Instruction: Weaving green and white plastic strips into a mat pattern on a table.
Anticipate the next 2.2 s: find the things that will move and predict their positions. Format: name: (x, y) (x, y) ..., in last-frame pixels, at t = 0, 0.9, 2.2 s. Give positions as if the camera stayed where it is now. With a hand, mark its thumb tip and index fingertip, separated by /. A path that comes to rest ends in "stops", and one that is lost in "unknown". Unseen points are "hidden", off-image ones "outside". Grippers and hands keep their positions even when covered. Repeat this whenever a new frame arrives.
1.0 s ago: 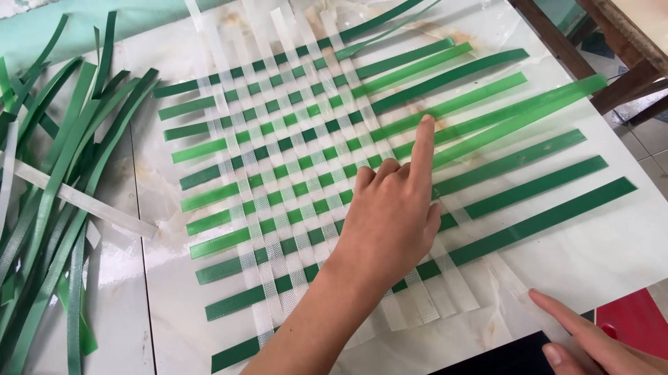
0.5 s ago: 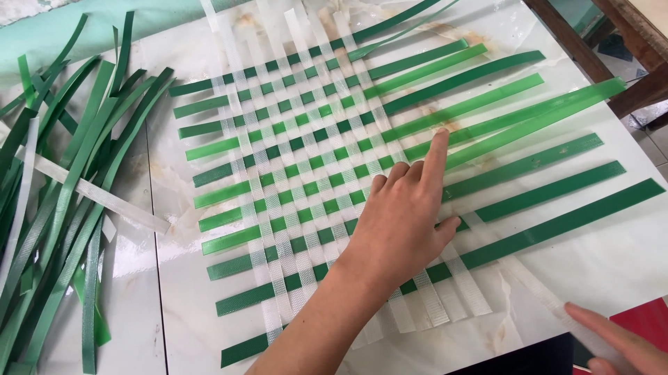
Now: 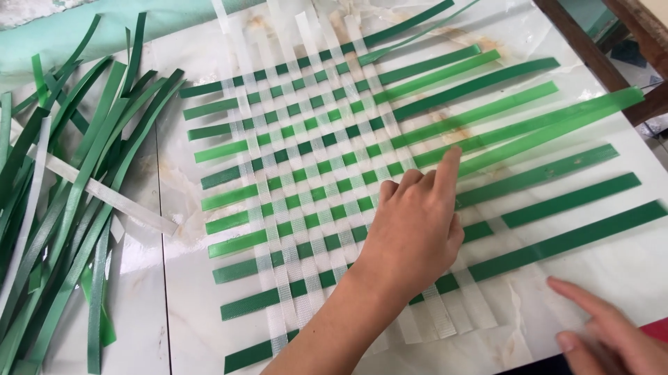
long bright green plastic strip: (463, 147) (449, 150) (474, 142)
left hand: (443, 215)/(455, 153) (463, 208)/(479, 136) (435, 193)/(462, 177)

